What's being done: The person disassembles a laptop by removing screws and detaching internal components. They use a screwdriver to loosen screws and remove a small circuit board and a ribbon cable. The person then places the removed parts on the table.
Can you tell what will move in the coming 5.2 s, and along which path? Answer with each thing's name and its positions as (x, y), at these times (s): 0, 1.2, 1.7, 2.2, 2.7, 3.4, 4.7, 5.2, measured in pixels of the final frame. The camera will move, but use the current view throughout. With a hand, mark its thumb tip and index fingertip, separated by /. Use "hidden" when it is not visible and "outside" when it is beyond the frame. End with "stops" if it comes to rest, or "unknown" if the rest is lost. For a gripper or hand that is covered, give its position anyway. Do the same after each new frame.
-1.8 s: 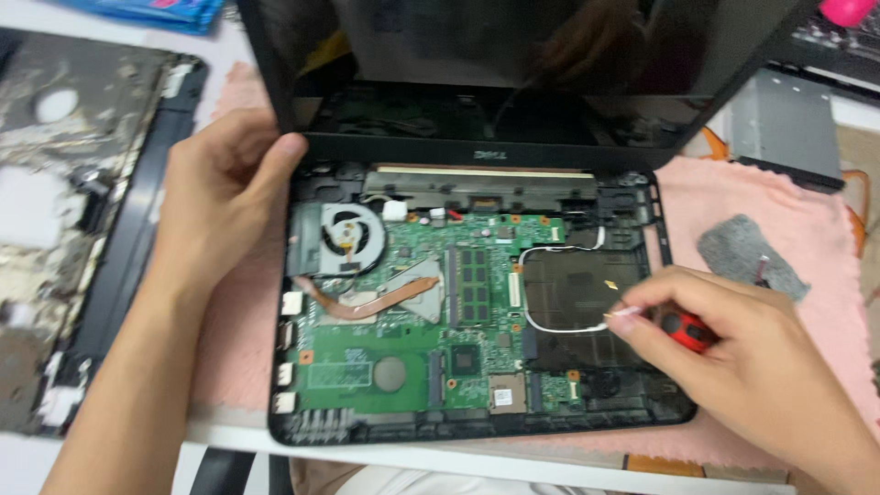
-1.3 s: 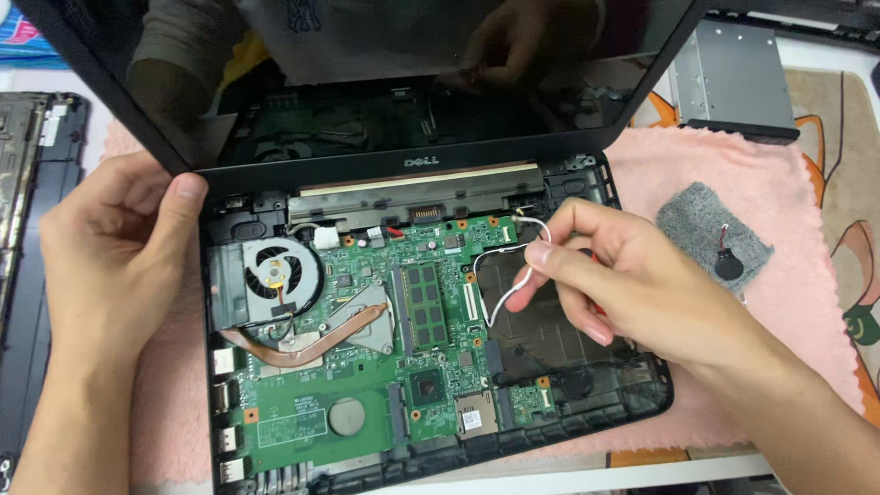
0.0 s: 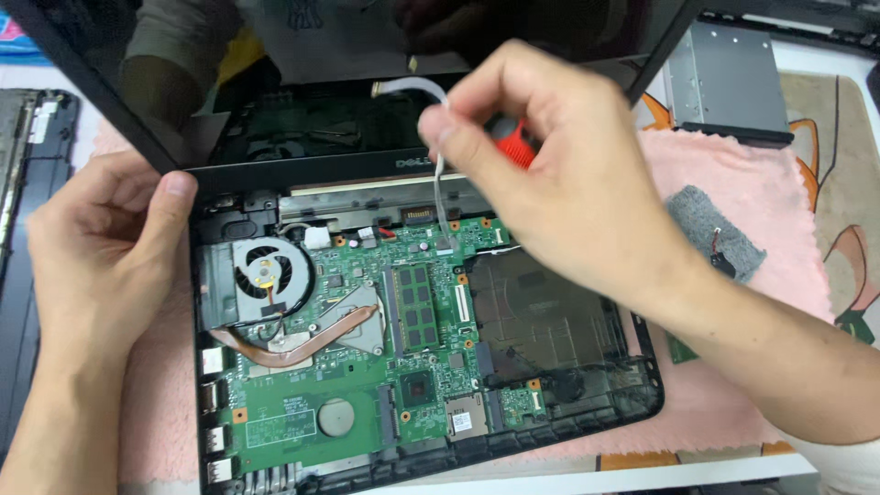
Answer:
red screwdriver: (514, 148) (832, 143) (876, 193) (704, 305) (486, 261) (348, 247) hidden hidden
Dell laptop screen: (371, 76) (381, 33) (378, 14) outside (380, 9) (363, 16) outside outside
white antenna cable: (440, 186) (651, 163) (694, 182) (536, 367) stops
left hand: (182, 178)/(181, 161) (169, 180)/(164, 198) (164, 178)/(158, 185) (167, 184)/(168, 190) (170, 184)/(183, 166) (173, 180)/(181, 168) (199, 172)/(197, 153) (184, 180)/(180, 168)
right hand: (431, 117)/(447, 133) (787, 91)/(757, 113) (860, 101)/(837, 135) (675, 319)/(602, 312) (416, 275)/(412, 262) (296, 255)/(302, 237) (367, 247)/(329, 245) (313, 238)/(310, 238)

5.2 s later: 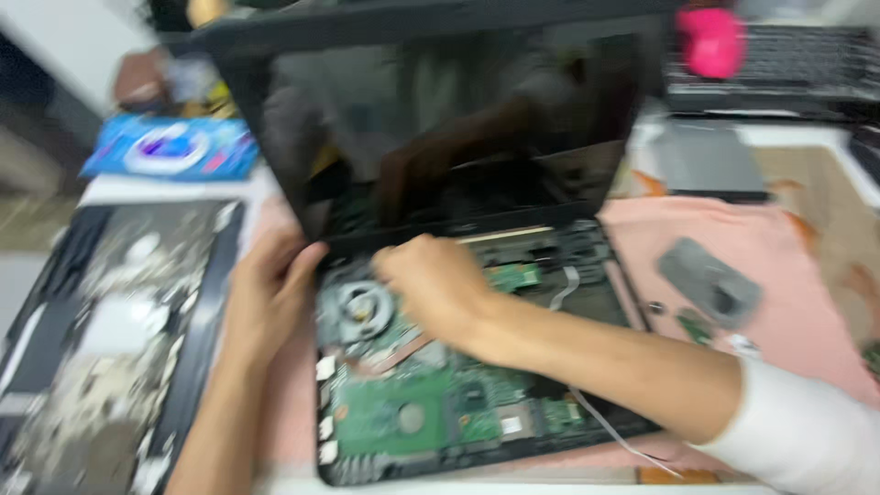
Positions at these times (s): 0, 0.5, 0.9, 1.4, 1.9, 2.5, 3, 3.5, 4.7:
red screwdriver: hidden (411, 269) (433, 258) (649, 242) hidden hidden hidden hidden (655, 208)
Dell laptop screen: (447, 124) (440, 158) (455, 159) (470, 158) (435, 161) (441, 161) (442, 156) (446, 157) (451, 123)
white antenna cable: (584, 403) (584, 403) (584, 403) (584, 403) (561, 384) (553, 353) (660, 328) (712, 334) (621, 371)
left hand: (317, 249)/(313, 242) (324, 248)/(321, 236) (325, 251)/(323, 236) (330, 247)/(324, 247) (304, 256)/(293, 248) (307, 257)/(301, 248) (308, 258)/(299, 248) (309, 256)/(299, 248) (319, 249)/(309, 219)
right hand: (399, 286)/(396, 286) (389, 282)/(391, 280) (399, 264)/(383, 252) (596, 243)/(591, 233) (580, 310)/(570, 295) (573, 278)/(575, 272) (590, 271)/(590, 268) (596, 266)/(596, 265) (607, 208)/(620, 197)

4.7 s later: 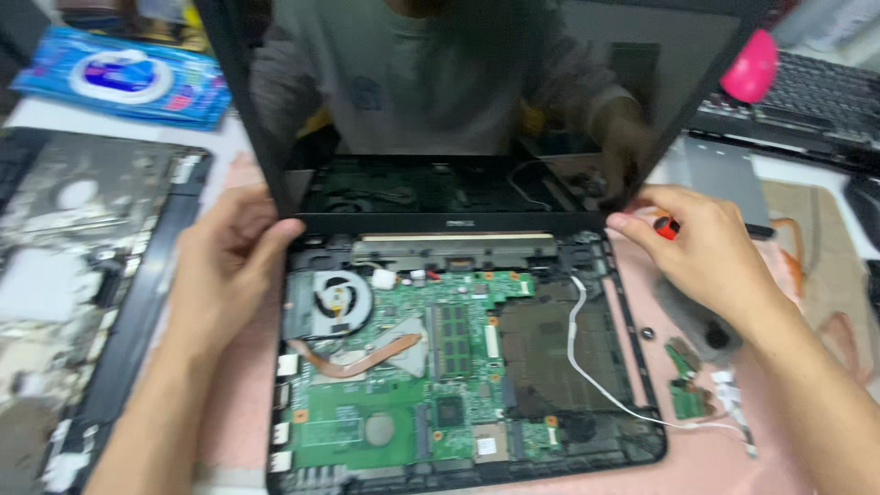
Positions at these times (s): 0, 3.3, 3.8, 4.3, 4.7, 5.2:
red screwdriver: (665, 228) hidden hidden hidden (853, 201) (627, 277)
Dell laptop screen: (467, 103) outside outside outside hidden hidden
white antenna cable: (605, 392) outside outside outside hidden hidden
right hand: (616, 221)/(630, 211) outside outside outside (823, 237)/(807, 142) (622, 276)/(615, 260)

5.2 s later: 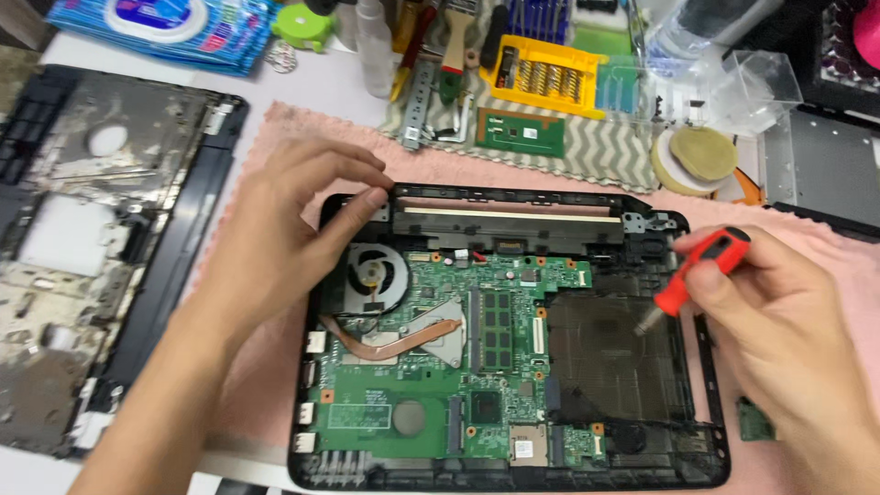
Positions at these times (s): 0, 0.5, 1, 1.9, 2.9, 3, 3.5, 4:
red screwdriver: (698, 271) (634, 282) (592, 296) (560, 338) (560, 330) (561, 329) (566, 331) (575, 330)
left hand: (386, 199)/(389, 192) (460, 253)/(467, 233) (474, 239)/(460, 239) (479, 236)/(465, 239) (465, 244)/(471, 250) (464, 241)/(468, 246) (460, 238)/(457, 235) (427, 219)/(421, 214)
right hand: (694, 269)/(686, 250) (621, 295)/(620, 256) (580, 305)/(573, 265) (555, 345)/(555, 335) (554, 337)/(550, 319) (555, 338)/(552, 318) (559, 339)/(552, 324) (566, 336)/(559, 327)

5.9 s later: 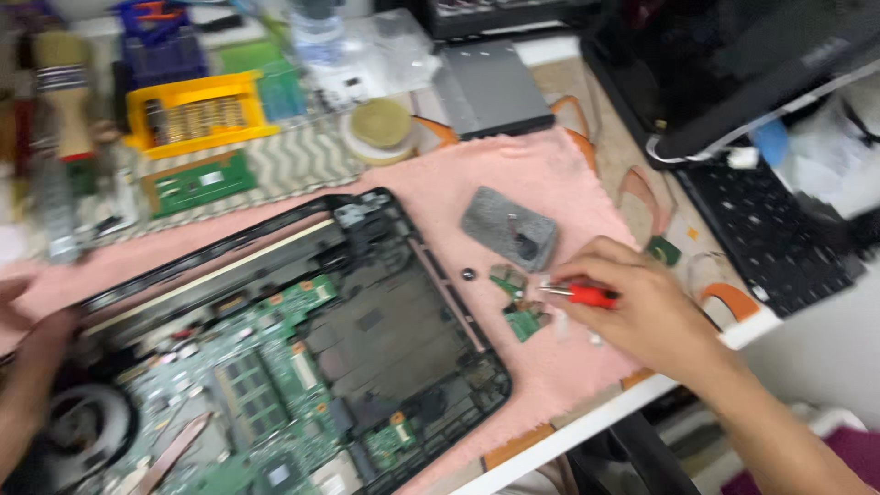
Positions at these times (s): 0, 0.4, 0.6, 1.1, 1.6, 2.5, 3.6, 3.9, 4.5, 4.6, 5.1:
red screwdriver: (586, 294) (620, 264) (641, 265) (571, 275) (605, 283) (397, 184) (89, 223) (131, 257) (346, 328) (387, 326) (582, 249)
white ribbon cable: (567, 319) (562, 311) (570, 314) (570, 319) (556, 311) (315, 221) (1, 300) (44, 299) (252, 358) (294, 345) (414, 306)
left hand: (62, 318)/(36, 281) (85, 331)/(73, 306) (109, 324)/(103, 292) unknown
right hand: (553, 304)/(548, 284) (584, 290)/(578, 273) (600, 303)/(584, 264) (534, 304)/(523, 283) (559, 317)/(549, 277) (358, 225)/(369, 197) (29, 276)/(40, 252) (46, 305)/(49, 264) (271, 347)/(269, 317) (320, 341)/(323, 308) (525, 252)/(527, 232)

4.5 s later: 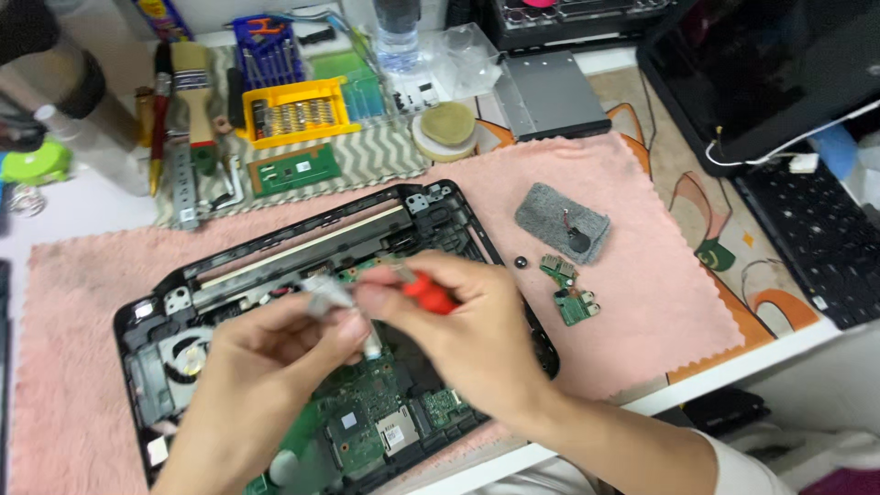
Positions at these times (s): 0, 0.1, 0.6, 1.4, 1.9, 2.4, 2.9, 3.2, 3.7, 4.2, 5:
red screwdriver: (425, 292) (458, 295) (640, 242) (596, 214) (355, 258) (219, 134) (211, 119) (224, 88) (199, 70) (180, 80) (204, 35)
white ribbon cable: (346, 309) (381, 301) (478, 276) (321, 322) (293, 304) (134, 242) (110, 227) (103, 226) (110, 227) (107, 227) (139, 232)
black coin battery with wire: (577, 241) (577, 241) (571, 231) (561, 217) (309, 284) (118, 226) (101, 218) (91, 218) (97, 218) (95, 219) (130, 221)
wooden paintbrush with green tip: (198, 103) (198, 103) (198, 103) (198, 103) (198, 103) (198, 103) (181, 85) (200, 81) (186, 59) (166, 40) hidden
red and gold brush: (159, 117) (159, 117) (159, 117) (159, 117) (159, 117) (159, 117) (159, 117) (159, 117) (159, 117) (156, 117) (196, 48)
left hand: (362, 330)/(365, 315) (389, 323)/(392, 305) (487, 295)/(484, 294) (324, 336)/(335, 322) (293, 325)/(309, 294) (145, 236)/(141, 226) (116, 227)/(115, 223) (106, 229)/(101, 224) (108, 232)/(119, 226) (106, 233)/(116, 225) (134, 236)/(142, 226)
right hand: (363, 300)/(361, 277) (401, 301)/(402, 276) (583, 241)/(586, 224) (560, 225)/(559, 212) (312, 282)/(305, 256) (186, 165)/(201, 153) (189, 147)/(245, 144) (206, 118)/(252, 130) (187, 89)/(227, 89) (155, 110)/(202, 106) (189, 61)/(235, 40)

